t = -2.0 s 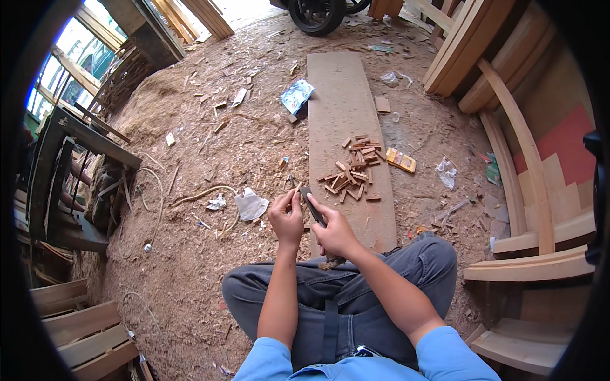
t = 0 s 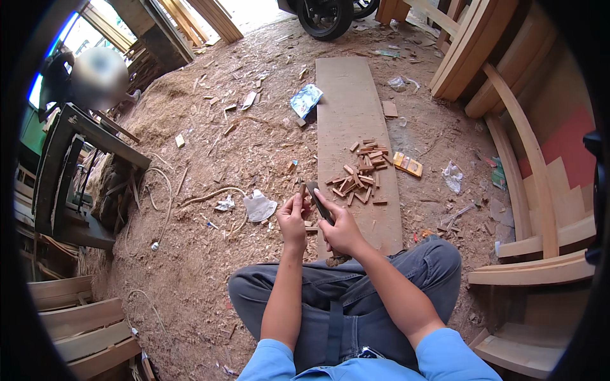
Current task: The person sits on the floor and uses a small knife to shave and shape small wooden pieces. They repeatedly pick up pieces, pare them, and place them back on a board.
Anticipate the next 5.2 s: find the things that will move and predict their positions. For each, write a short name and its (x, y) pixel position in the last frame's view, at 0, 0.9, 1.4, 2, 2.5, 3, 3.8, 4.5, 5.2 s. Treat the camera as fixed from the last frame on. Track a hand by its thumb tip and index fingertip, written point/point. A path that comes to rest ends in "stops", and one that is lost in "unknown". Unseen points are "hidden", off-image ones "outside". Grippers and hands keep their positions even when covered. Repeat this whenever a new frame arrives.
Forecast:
knife with dark blade and wrapped handle: (325, 212) (333, 197) (322, 208) (316, 216) (319, 214) (322, 208) (319, 215) (336, 199) (362, 182)
left hand: (296, 196)/(305, 196) (296, 193)/(305, 190) (293, 192)/(301, 189) (286, 193)/(297, 188) (288, 191)/(304, 191) (295, 189)/(305, 193) (299, 194)/(296, 186) (307, 195)/(306, 189) (311, 196)/(309, 190)
right hand: (323, 224)/(317, 193) (327, 206)/(329, 172) (322, 220)/(311, 186) (319, 227)/(305, 193) (318, 223)/(306, 188) (322, 219)/(313, 185) (321, 225)/(311, 195) (334, 203)/(336, 177) (354, 188)/(364, 166)

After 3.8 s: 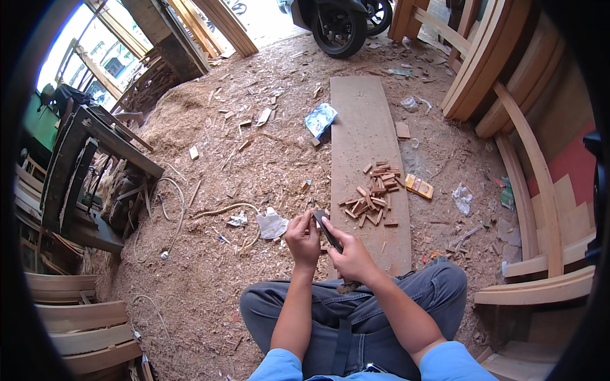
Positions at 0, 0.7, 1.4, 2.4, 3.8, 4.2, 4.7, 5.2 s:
knife with dark blade and wrapped handle: (332, 240) (349, 225) (374, 208) (336, 237) (332, 241) (370, 210) (345, 225) (341, 223)
small wooden peg: (311, 214) (324, 212) (325, 215) (325, 217) (319, 217) (324, 220) (314, 210) (310, 211)
left hand: (312, 219)/(311, 210) (321, 220)/(320, 214) (325, 221)/(323, 215) (322, 222)/(321, 216) (316, 222)/(315, 216) (323, 225)/(320, 221) (311, 214)/(319, 213) (303, 213)/(313, 219)
right hand: (333, 250)/(325, 220) (347, 229)/(349, 203) (367, 214)/(377, 192) (342, 235)/(343, 214) (329, 247)/(327, 222) (367, 216)/(376, 196) (338, 231)/(341, 204) (336, 233)/(338, 205)

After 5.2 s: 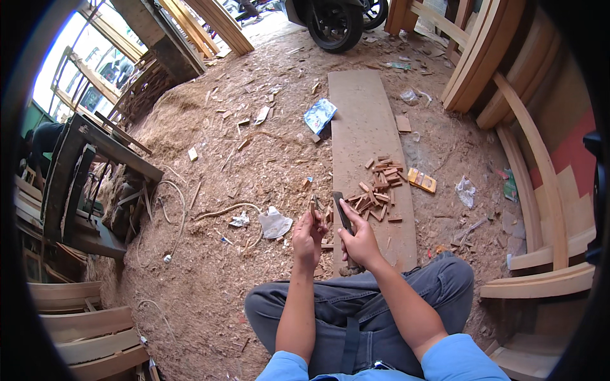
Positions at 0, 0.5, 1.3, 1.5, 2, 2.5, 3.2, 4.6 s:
knife with dark blade and wrapped handle: (345, 221) (333, 240) (380, 193) (380, 203) (329, 243) (391, 204) (334, 234) (345, 223)
small wooden peg: (313, 210) (311, 217) (331, 227) (317, 213) (307, 223) (327, 218) (310, 206) (317, 206)
left hand: (306, 212)/(316, 217) (303, 214)/(314, 212) (326, 223)/(332, 232) (310, 216)/(320, 227) (298, 216)/(309, 213) (323, 220)/(326, 231) (310, 211)/(317, 208) (316, 212)/(317, 207)
right hand: (340, 231)/(341, 202) (334, 246)/(319, 214) (370, 200)/(379, 167) (373, 209)/(379, 177) (328, 250)/(315, 219) (377, 205)/(391, 180) (333, 244)/(323, 212) (338, 233)/(338, 201)

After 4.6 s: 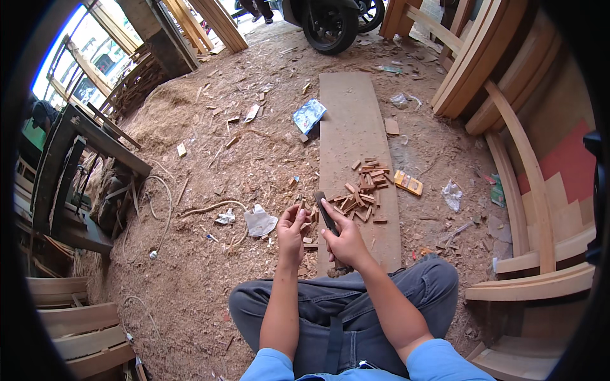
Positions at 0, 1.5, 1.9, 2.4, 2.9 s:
knife with dark blade and wrapped handle: (330, 222) (312, 237) (315, 235) (344, 211) (320, 230)
left hand: (302, 210)/(302, 206) (288, 210)/(290, 206) (293, 211)/(294, 207) (302, 209)/(304, 205) (298, 208)/(301, 207)
right hand: (323, 232)/(324, 201) (309, 245)/(304, 214) (314, 244)/(307, 216) (337, 219)/(342, 192) (314, 241)/(312, 213)

